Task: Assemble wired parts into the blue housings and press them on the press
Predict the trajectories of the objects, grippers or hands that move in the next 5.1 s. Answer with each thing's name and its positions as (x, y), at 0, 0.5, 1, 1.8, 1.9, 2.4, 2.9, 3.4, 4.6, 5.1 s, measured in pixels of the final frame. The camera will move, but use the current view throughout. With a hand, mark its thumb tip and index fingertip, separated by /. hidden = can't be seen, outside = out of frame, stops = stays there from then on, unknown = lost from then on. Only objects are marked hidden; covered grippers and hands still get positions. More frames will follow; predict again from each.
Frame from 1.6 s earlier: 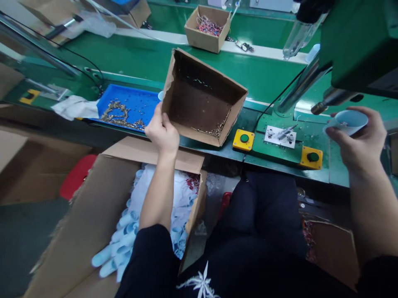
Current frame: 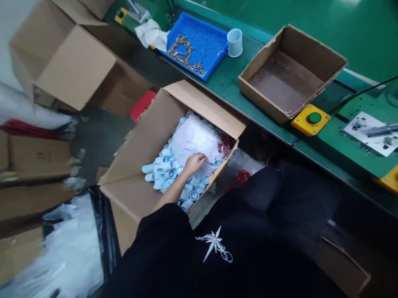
light blue plastic housing: hidden hidden (208, 161) (285, 227) (289, 227) (302, 240) (318, 231) (326, 239) (325, 239) (317, 234)
small wired part: hidden hidden hidden hidden hidden (283, 219) (290, 195) (304, 245) (301, 234) (302, 236)
left hand: (206, 157)/(205, 158) (212, 146)/(216, 149) (201, 162)/(205, 158) (271, 233)/(283, 203) (274, 231)/(285, 200) (282, 230)/(291, 217) (276, 205)/(283, 196) (299, 249)/(316, 249) (298, 238)/(309, 235) (304, 240)/(305, 235)

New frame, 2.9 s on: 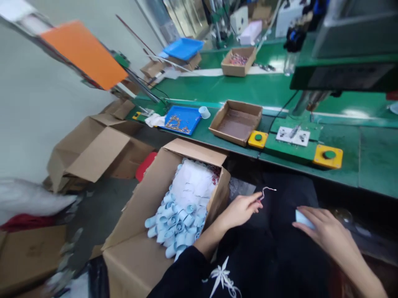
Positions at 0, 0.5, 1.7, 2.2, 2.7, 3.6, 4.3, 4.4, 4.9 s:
light blue plastic housing: (305, 219) (295, 214) (294, 214) (290, 214) (288, 215) (283, 216) (282, 220) (283, 215) (279, 216)
small wired part: (266, 192) (278, 223) (278, 217) (280, 220) (284, 218) (281, 220) hidden hidden hidden
left hand: (258, 204)/(263, 196) (278, 229)/(286, 221) (278, 222)/(283, 215) (282, 222)/(283, 219) (291, 223)/(286, 222) (285, 224)/(282, 221) (289, 215)/(281, 218) (289, 214)/(280, 206) (289, 217)/(288, 197)
right hand: (292, 217)/(292, 205) (284, 222)/(293, 203) (283, 220)/(293, 201) (282, 219)/(287, 202) (281, 224)/(283, 207) (276, 224)/(277, 213) (272, 220)/(279, 203) (275, 218)/(283, 201) (277, 219)/(280, 205)

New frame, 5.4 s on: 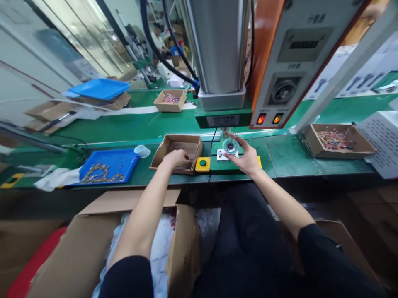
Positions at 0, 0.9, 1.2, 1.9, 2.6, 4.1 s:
left hand: (190, 162)/(188, 163) (191, 167)/(193, 167) (193, 159)/(194, 162) (219, 144)/(219, 143) (229, 144)/(225, 145) (206, 160)/(204, 160)
right hand: (224, 154)/(232, 137) (243, 158)/(245, 149) (253, 168)/(251, 161) (252, 167)/(251, 163) stops

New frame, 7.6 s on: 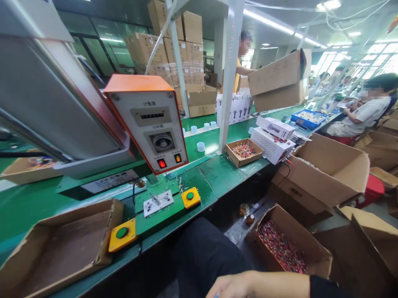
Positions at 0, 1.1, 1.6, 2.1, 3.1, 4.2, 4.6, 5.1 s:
light blue plastic housing: (216, 296) (221, 272) (217, 274) (214, 272) (200, 278) (195, 286) (195, 288) (196, 296)
small wired part: hidden hidden (184, 294) (178, 291) outside outside outside hidden
right hand: outside (215, 252)/(199, 270) (213, 252)/(194, 264) (207, 242)/(191, 261) (196, 293)/(188, 275) outside/(182, 278) outside/(180, 284) outside/(181, 284)

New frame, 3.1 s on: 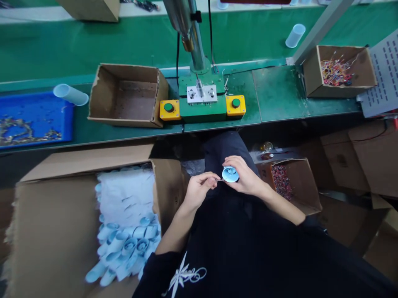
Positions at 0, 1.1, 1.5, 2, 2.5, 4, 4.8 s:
light blue plastic housing: (230, 174) (226, 176) (225, 177) (223, 180) (214, 168) (194, 74) (199, 76)
left hand: (216, 178)/(220, 180) (221, 180)/(216, 178) (227, 179)/(222, 176) (225, 175)/(222, 172) (223, 169)/(213, 147) (162, 103)/(167, 104) (170, 108)/(174, 106)
right hand: (224, 179)/(222, 167) (220, 180)/(218, 166) (220, 181)/(215, 169) (220, 180)/(214, 169) (217, 173)/(208, 167) (189, 85)/(196, 64) (191, 85)/(199, 67)

